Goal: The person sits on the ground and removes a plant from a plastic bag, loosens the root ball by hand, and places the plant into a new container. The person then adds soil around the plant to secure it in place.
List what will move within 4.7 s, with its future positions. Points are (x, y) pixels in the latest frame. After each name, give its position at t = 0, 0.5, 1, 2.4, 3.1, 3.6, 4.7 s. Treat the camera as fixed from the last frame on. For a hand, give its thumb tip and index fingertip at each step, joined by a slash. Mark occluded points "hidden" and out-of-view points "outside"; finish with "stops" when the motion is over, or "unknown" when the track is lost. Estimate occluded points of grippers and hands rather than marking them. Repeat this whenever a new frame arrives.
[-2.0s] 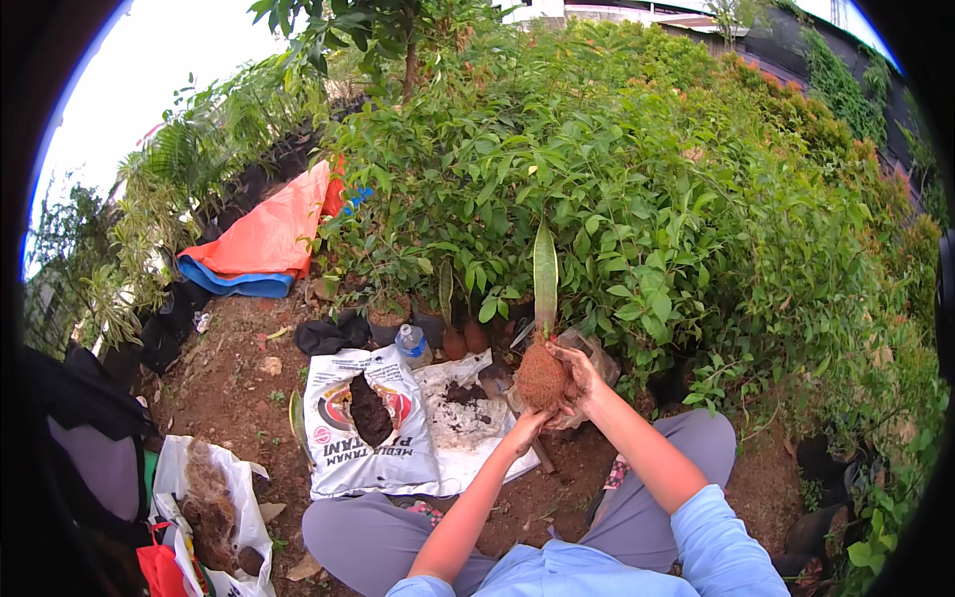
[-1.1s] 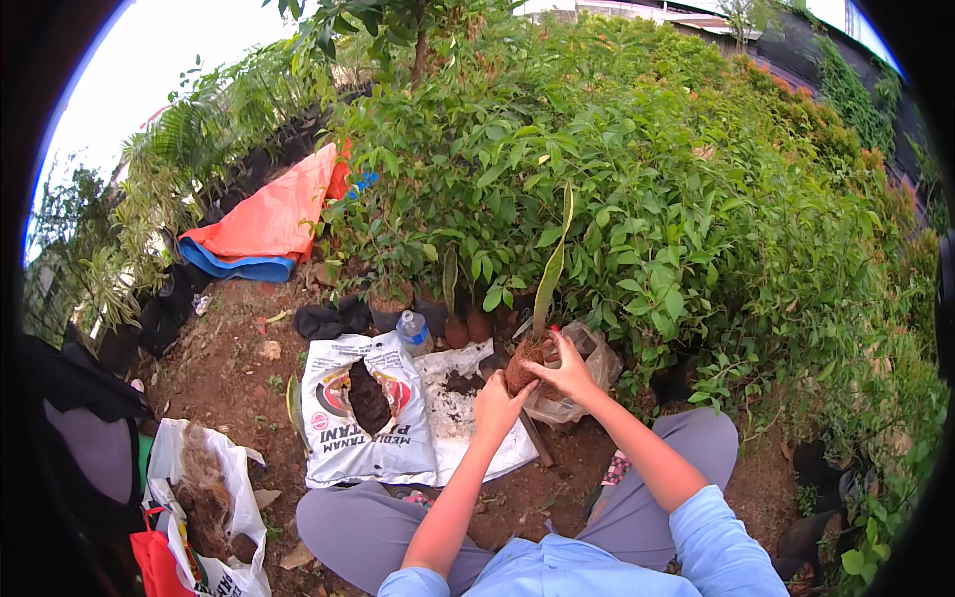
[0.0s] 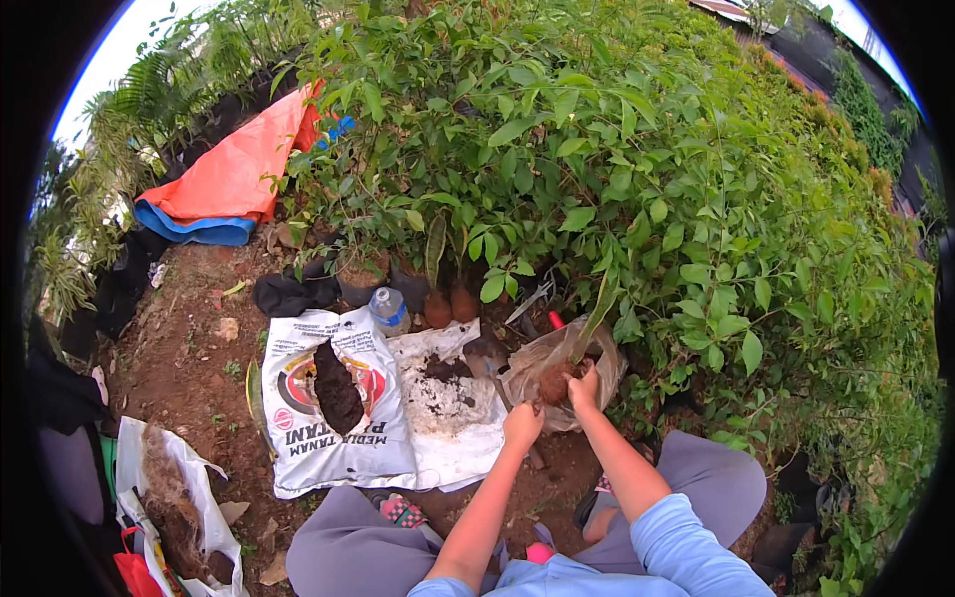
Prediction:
metal scissors: (528, 304) (528, 304) (528, 304) (521, 305) (573, 365) (577, 383) (573, 383)
left hand: (544, 409)/(535, 411) (546, 397)/(539, 400) (545, 394)/(539, 396) (544, 391)/(538, 397) (531, 395)/(526, 396) stops
right hand: (563, 374)/(579, 355) (580, 375)/(597, 368) (548, 330)/(551, 321) (538, 291)/(529, 275) (615, 368)/(601, 342) (615, 384)/(601, 364) (607, 379)/(595, 364)

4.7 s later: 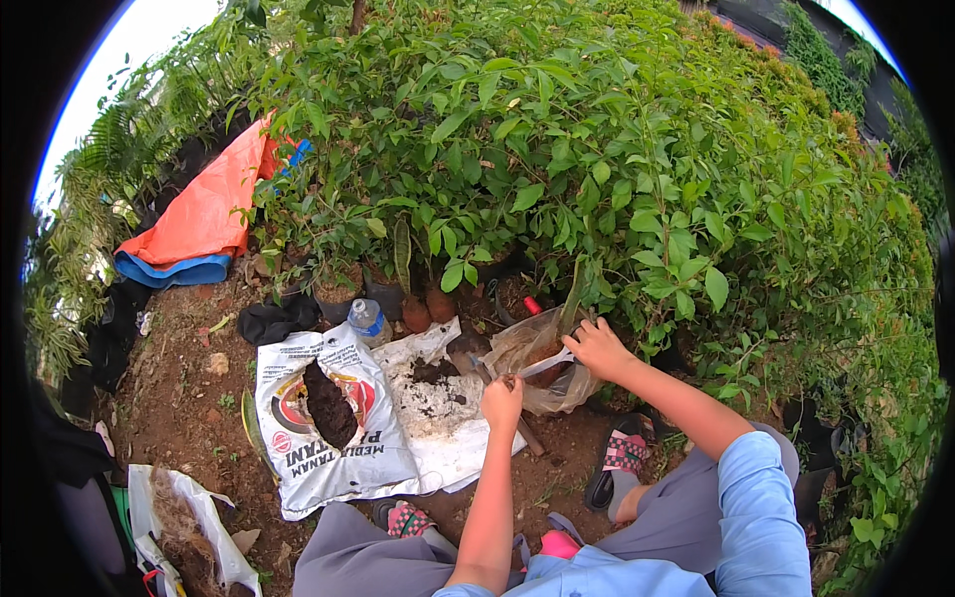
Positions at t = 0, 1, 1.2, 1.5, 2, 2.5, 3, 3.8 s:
metal scissors: (554, 361) (505, 289) (505, 291) (490, 290) (497, 296) stops
left hand: (517, 378)/(512, 380) (481, 360)/(480, 358) (472, 357)/(473, 354) (471, 346)/(473, 341) (477, 341)/(474, 335) (491, 345)/(489, 339) (522, 362)/(520, 360) (488, 357)/(497, 356)
right hand: (589, 353)/(574, 340) (529, 309)/(525, 290) (528, 302)/(520, 290) (506, 309)/(498, 299) (491, 332)/(489, 331) (527, 286)/(527, 271) (550, 313)/(557, 327) (535, 363)/(552, 354)

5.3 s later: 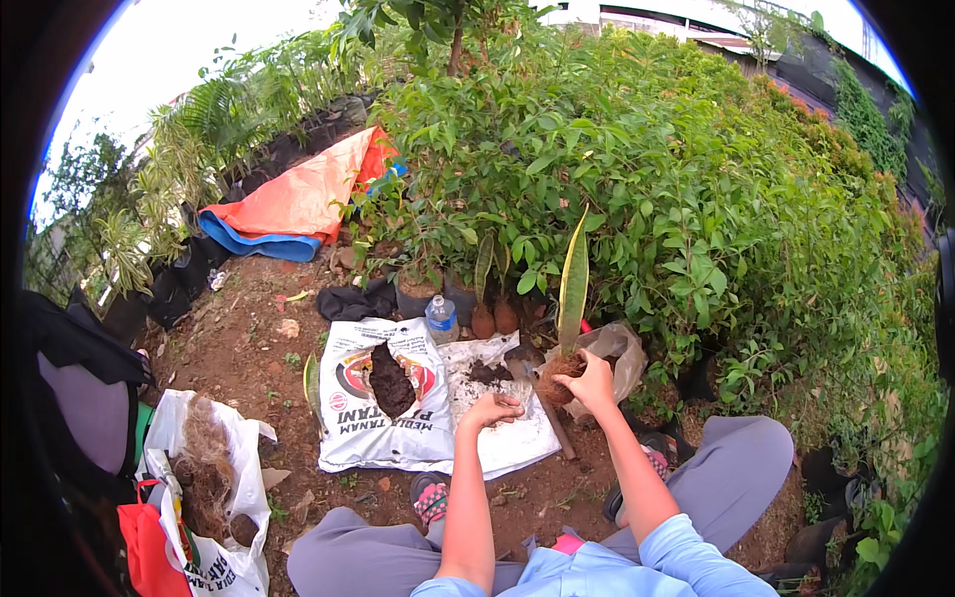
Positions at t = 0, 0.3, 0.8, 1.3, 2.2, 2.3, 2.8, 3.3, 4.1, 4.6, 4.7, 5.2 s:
snake plant with brown fiber-wrapped root ball: (561, 378) (558, 371) (529, 330) (530, 331) (526, 325) stops
garden trowel with wooden handle: (534, 379) (534, 379) (534, 379) (534, 379) (534, 379) (534, 379) (534, 379) (532, 372) (538, 360) stops
left hand: (525, 412)/(518, 406) (537, 396)/(529, 389) (521, 359)/(522, 361) (523, 359)/(522, 363) (504, 359)/(502, 357) (503, 359)/(501, 357) (479, 390)/(479, 388) (555, 437)/(534, 423) (573, 425)/(569, 422) (571, 439)/(567, 420) (577, 452)/(578, 443) (576, 448)/(564, 425)
right hand: (557, 378)/(576, 357) (557, 368)/(574, 346) (524, 330)/(532, 305) (528, 333)/(534, 313) (527, 315)/(535, 301) (529, 313)/(536, 300) (533, 396)/(539, 382) (547, 400)/(551, 383) (552, 378)/(555, 367) (548, 374)/(551, 363) stops

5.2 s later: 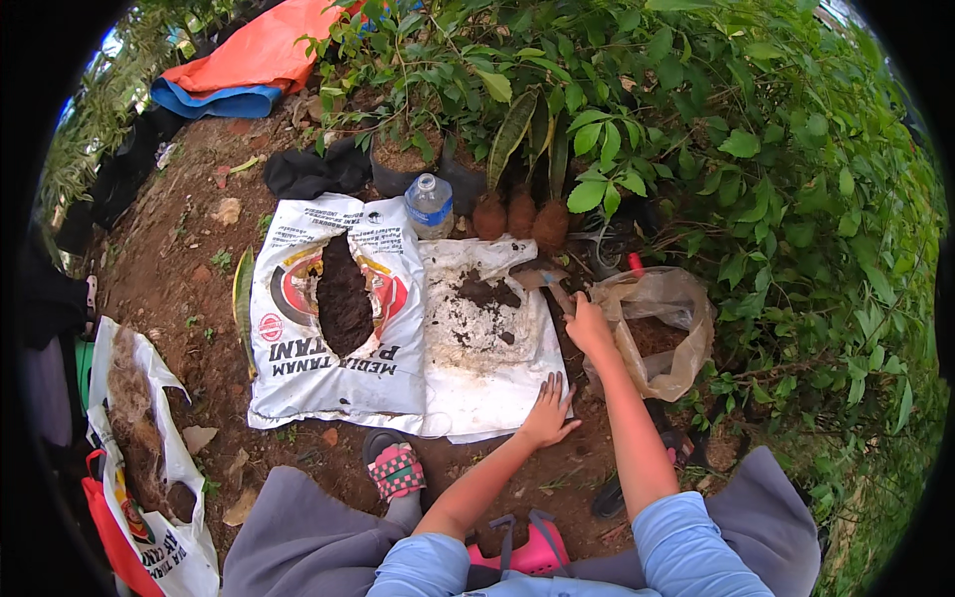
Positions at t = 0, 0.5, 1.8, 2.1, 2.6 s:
garden trowel with wooden handle: (560, 293) (552, 296) (551, 330) (541, 312) (493, 339)
left hand: (581, 420)/(572, 385) (468, 365)/(447, 343) (351, 383)/(344, 374) (393, 365)/(385, 355) (425, 350)/(416, 340)
right hand: (569, 317)/(577, 300) (565, 316)/(571, 301) (564, 329)/(567, 314) (548, 307)/(549, 294) (512, 343)/(514, 332)

